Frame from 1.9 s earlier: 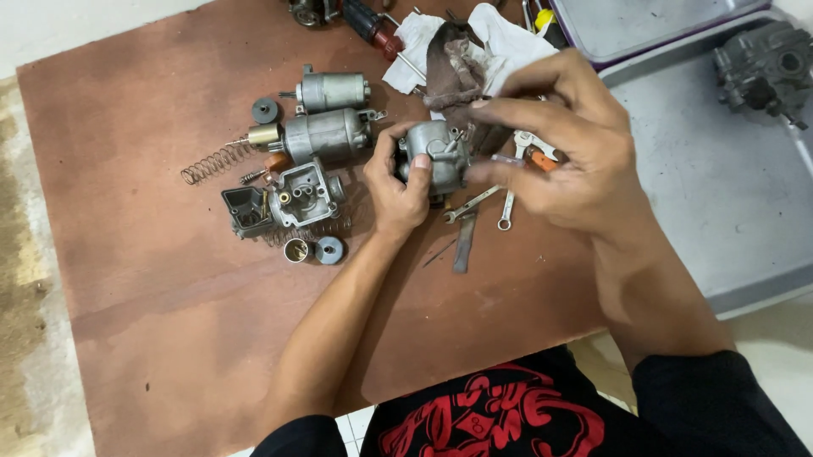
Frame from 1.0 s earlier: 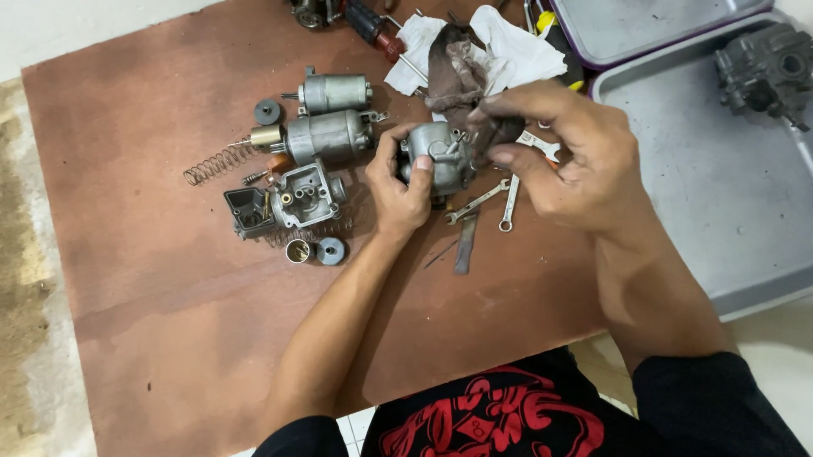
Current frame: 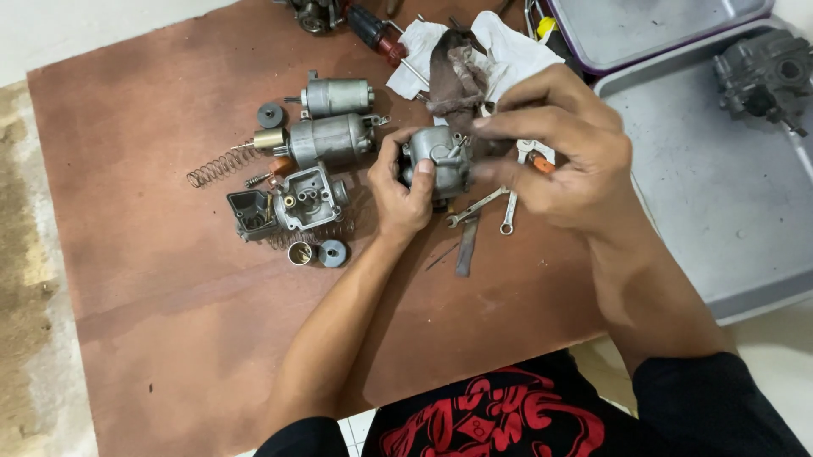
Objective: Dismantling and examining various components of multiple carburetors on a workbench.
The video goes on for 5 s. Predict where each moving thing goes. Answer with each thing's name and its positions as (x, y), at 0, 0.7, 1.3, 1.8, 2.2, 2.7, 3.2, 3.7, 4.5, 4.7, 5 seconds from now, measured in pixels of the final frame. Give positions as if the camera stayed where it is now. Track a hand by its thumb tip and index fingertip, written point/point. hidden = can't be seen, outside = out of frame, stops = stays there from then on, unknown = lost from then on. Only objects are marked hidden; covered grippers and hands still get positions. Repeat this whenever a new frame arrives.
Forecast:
dark-handled screwdriver: (493, 147) (495, 133) (485, 117) (497, 134) (516, 134) (501, 150) (503, 141) (499, 136) (501, 133) stops
right hand: (471, 172)/(484, 132) (499, 152)/(483, 120) (492, 142)/(483, 102) (488, 161)/(496, 124) (505, 147)/(502, 120) (491, 165)/(500, 136) (488, 166)/(500, 121) (504, 144)/(499, 123) (496, 150)/(492, 116) (504, 139)/(501, 113) (498, 144)/(496, 117)

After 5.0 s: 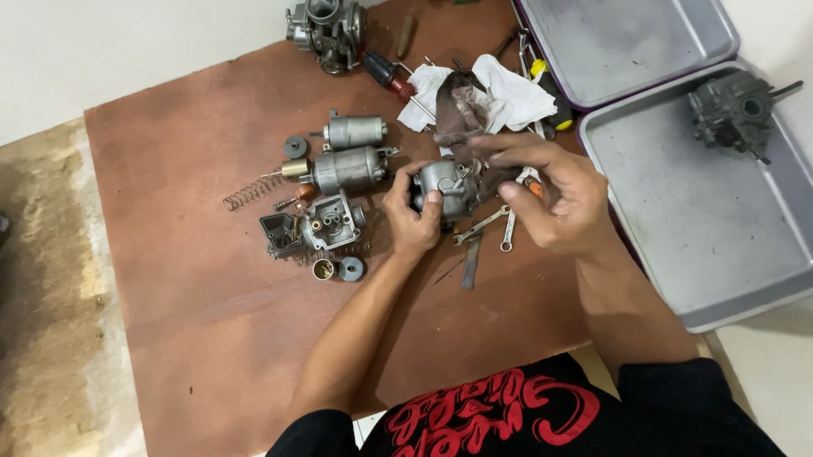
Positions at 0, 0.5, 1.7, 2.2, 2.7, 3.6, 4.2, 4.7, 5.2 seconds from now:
dark-handled screwdriver: (497, 176) (521, 167) (495, 241) (486, 247) (506, 230) (490, 241) (509, 193) (505, 197) (491, 205)
small metal screw: hidden hidden hidden hidden (472, 231) (488, 247) (498, 259) stops
left hand: (439, 193)/(433, 164) (440, 193)/(432, 165) (442, 195)/(435, 168) (443, 196)/(436, 168) (444, 196)/(437, 168) (442, 196)/(436, 166) (442, 194)/(436, 164) (440, 196)/(436, 154) (429, 216)/(414, 143)
right hand: (491, 188)/(488, 165) (526, 163)/(506, 154) (481, 250)/(478, 239) (483, 253)/(488, 247) (489, 236)/(490, 226) (486, 253)/(492, 242) (482, 212)/(476, 163) (472, 220)/(471, 169) (454, 234)/(453, 156)

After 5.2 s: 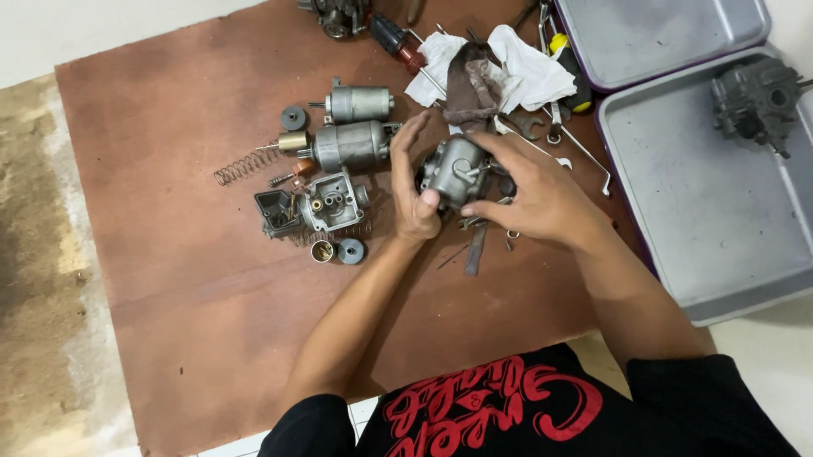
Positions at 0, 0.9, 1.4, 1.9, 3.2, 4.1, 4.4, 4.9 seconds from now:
carburetor body with black float: (451, 188) (458, 189) (464, 185) (469, 186) (469, 187) (461, 192) (466, 191) (471, 189)
dark-handled screwdriver: (506, 187) (499, 198) (503, 202) (580, 168) (508, 156) (500, 169) (506, 166) (521, 164)
left hand: (439, 196)/(425, 116) (444, 169)/(447, 122) (456, 162)/(457, 131) (461, 158)/(464, 133) (484, 184)/(472, 139) (466, 183)/(465, 151) stops
right hand: (464, 215)/(468, 132) (455, 209)/(495, 160) (477, 205)/(493, 176) (600, 156)/(582, 160) (517, 142)/(497, 146) (508, 170)/(494, 166) (496, 178)/(496, 150) (518, 169)/(505, 159)

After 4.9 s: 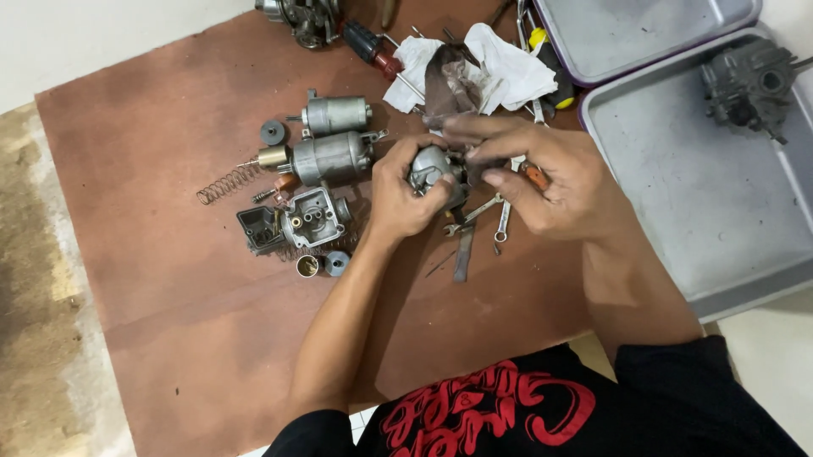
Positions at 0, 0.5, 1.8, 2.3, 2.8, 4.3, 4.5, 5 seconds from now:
dark-handled screwdriver: (486, 165) (491, 183) (486, 160) (500, 160) (496, 172) (495, 152) (496, 162) (493, 159)
right hand: (485, 170)/(470, 161) (481, 185)/(465, 170) (473, 184)/(483, 174) (484, 192)/(505, 167) (486, 184)/(497, 166) (491, 166)/(487, 157) (481, 180)/(490, 154) (501, 168)/(484, 138)

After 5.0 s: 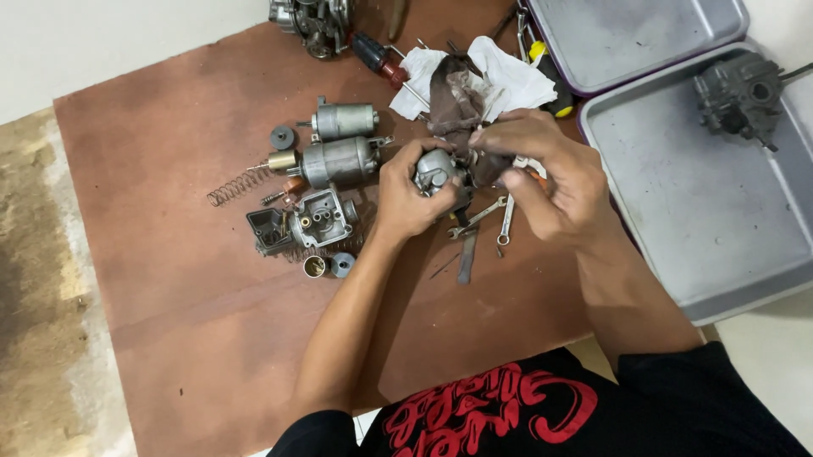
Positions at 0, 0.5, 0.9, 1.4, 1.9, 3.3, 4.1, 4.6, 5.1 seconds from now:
dark-handled screwdriver: (493, 164) (501, 158) (496, 166) (507, 161) (493, 177) (494, 180) (493, 175) (496, 176) (521, 159)
right hand: (501, 172)/(485, 143) (498, 173)/(492, 143) (502, 172)/(486, 147) (501, 165)/(496, 140) (481, 194)/(490, 160) (488, 191)/(489, 174) (489, 187)/(479, 162) (487, 183)/(484, 167) (551, 155)/(517, 148)

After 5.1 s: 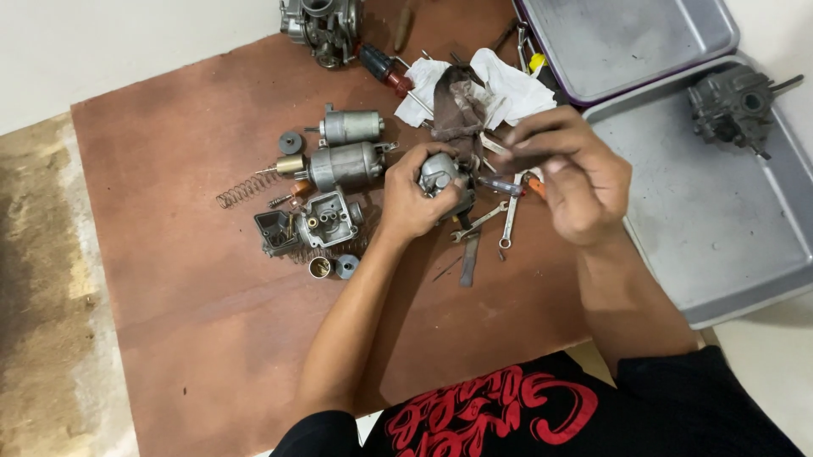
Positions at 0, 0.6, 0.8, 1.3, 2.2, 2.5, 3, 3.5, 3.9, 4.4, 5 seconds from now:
grey carburetor float bowl: (440, 175) (441, 176) (441, 175) (441, 176) (444, 175) (445, 177) (445, 178) (446, 180) (450, 155) (492, 146) (493, 156)
dark-handled screwdriver: (518, 160) (510, 187) (506, 187) (506, 189) hidden hidden (517, 194) (493, 178) (512, 161) (541, 182) (540, 184)
small metal screw: hidden hidden hidden (474, 196) hidden hidden (494, 252) stops
left hand: (458, 185)/(452, 157) (457, 185)/(453, 159) (458, 185)/(453, 157) (458, 185)/(453, 157) (458, 184)/(453, 156) (450, 178)/(453, 153) (422, 178)/(428, 115) (418, 178)/(409, 105) (413, 177)/(404, 110) (405, 172)/(414, 109) (496, 208)/(455, 110)
right hand: (547, 157)/(515, 149) (482, 201)/(478, 192) (480, 203)/(480, 190) (483, 199)/(481, 192) (501, 266)/(518, 264) (490, 266)/(508, 266) (479, 212)/(487, 164) (450, 211)/(445, 156) (463, 179)/(462, 128) (530, 122)/(510, 115) (530, 123)/(506, 125)

